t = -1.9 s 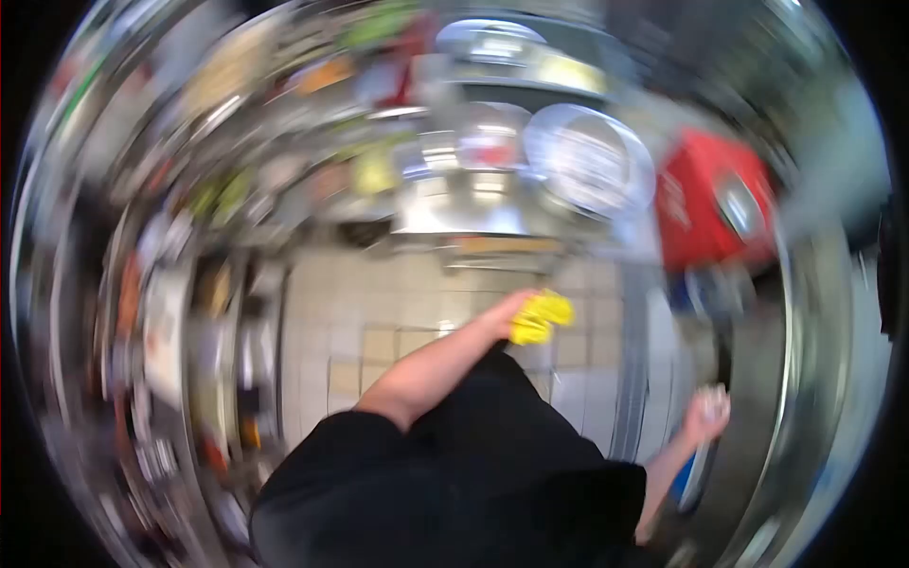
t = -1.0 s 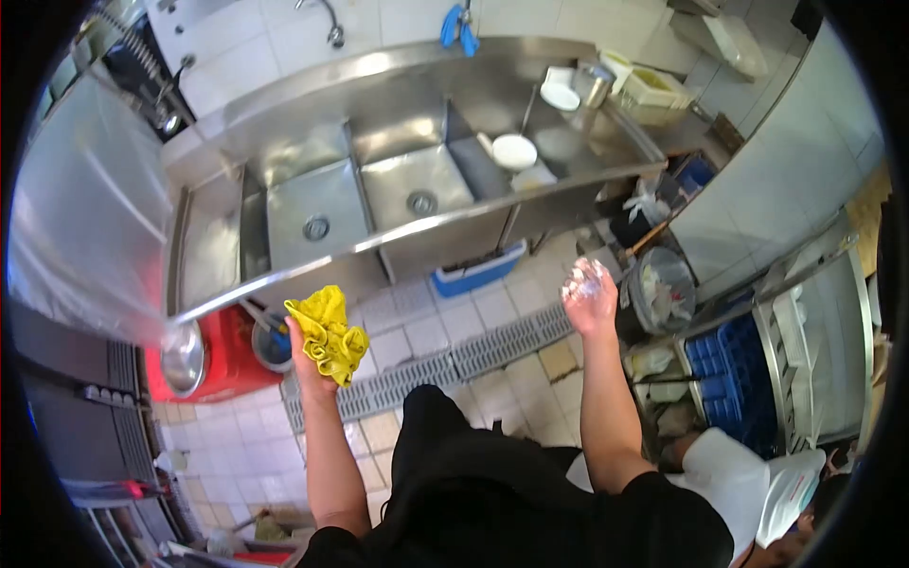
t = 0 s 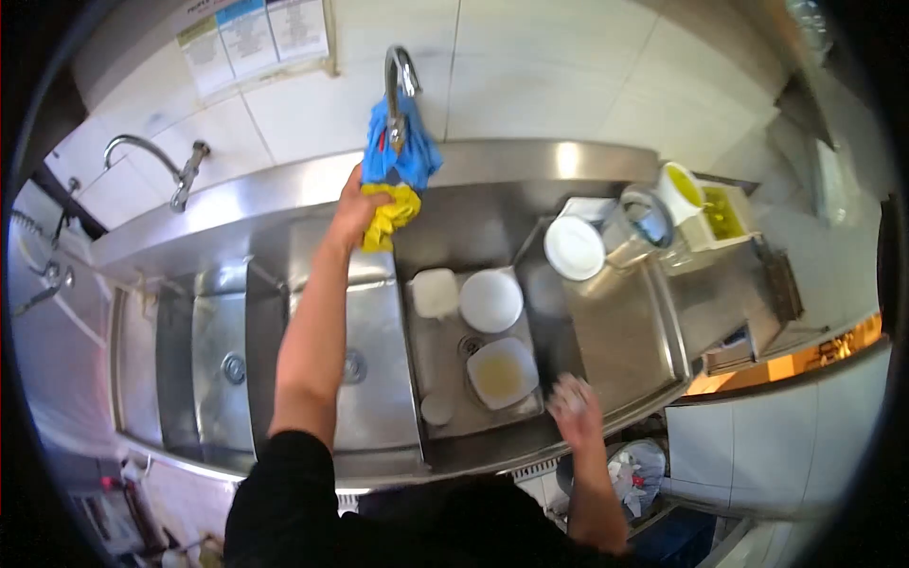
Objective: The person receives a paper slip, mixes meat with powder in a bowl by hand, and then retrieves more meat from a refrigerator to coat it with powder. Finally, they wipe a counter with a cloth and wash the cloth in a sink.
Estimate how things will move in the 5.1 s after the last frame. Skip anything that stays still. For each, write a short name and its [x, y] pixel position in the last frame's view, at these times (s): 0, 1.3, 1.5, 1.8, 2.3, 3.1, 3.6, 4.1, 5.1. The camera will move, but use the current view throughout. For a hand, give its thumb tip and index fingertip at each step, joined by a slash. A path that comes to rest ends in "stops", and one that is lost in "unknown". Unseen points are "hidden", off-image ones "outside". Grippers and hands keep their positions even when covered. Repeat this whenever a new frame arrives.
yellow cloth: [389, 212] [427, 332] [432, 337] [441, 345] [460, 357] [451, 334] [460, 335] [451, 385] [476, 308]
curved metal faucet spout: [396, 61] [396, 61] [396, 61] [396, 61] [396, 61] [396, 61] [396, 61] [391, 49] [393, 103]
left hand: [391, 199]/[384, 173] [426, 336]/[429, 336] [436, 336]/[440, 339] [425, 330]/[437, 330] [454, 348]/[450, 342] [409, 318]/[412, 318] [456, 347]/[440, 346] [449, 346]/[444, 345] [487, 289]/[484, 288]
right hand: [577, 387]/[566, 385] [453, 331]/[449, 325] [448, 333]/[446, 330] [454, 335]/[451, 330] [460, 342]/[452, 341] [468, 318]/[459, 314] [461, 302]/[465, 304] [392, 56]/[432, 64] [487, 314]/[486, 308]

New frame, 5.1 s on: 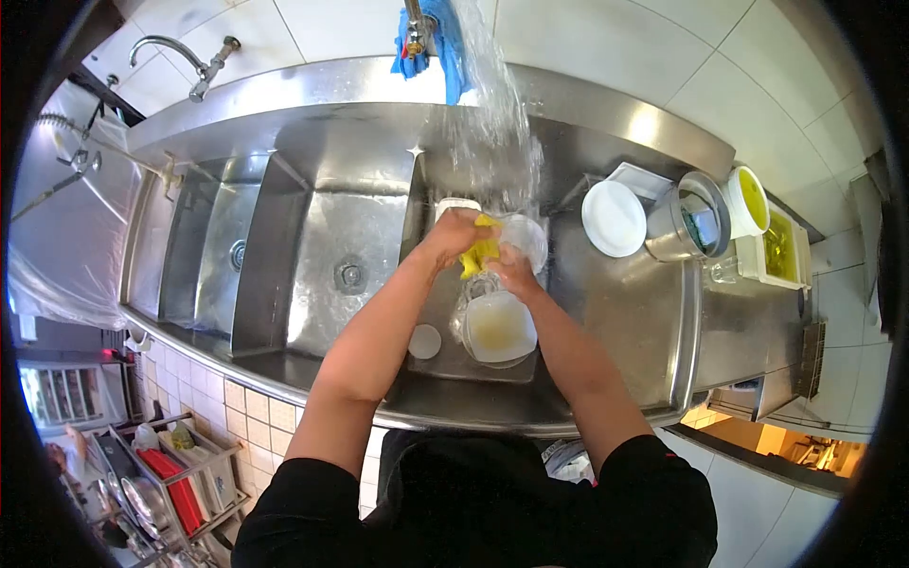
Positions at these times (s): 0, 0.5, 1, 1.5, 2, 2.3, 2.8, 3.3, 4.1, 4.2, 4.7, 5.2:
yellow cloth: [480, 248] [488, 284] [510, 274] [510, 279] [509, 287] [503, 295] [482, 266] [515, 278] [470, 244] [459, 247] [477, 245] [461, 302]
left hand: [493, 231]/[491, 229] [455, 250]/[458, 254] [513, 245]/[519, 247] [522, 276]/[514, 269] [519, 294]/[514, 304] [502, 303]/[492, 311] [465, 207]/[464, 202] [397, 38]/[413, 38] [484, 256]/[452, 230] [471, 259]/[430, 238] [460, 235]/[470, 241] [467, 279]/[469, 290]
right hand: [493, 259]/[495, 252] [533, 292]/[533, 277] [517, 243]/[513, 255] [547, 262]/[543, 262] [503, 259]/[497, 266] [520, 265]/[510, 266] [511, 277]/[493, 283] [513, 261]/[508, 262] [499, 222]/[478, 219] [486, 219]/[470, 213] [499, 198]/[482, 227] [454, 262]/[461, 297]

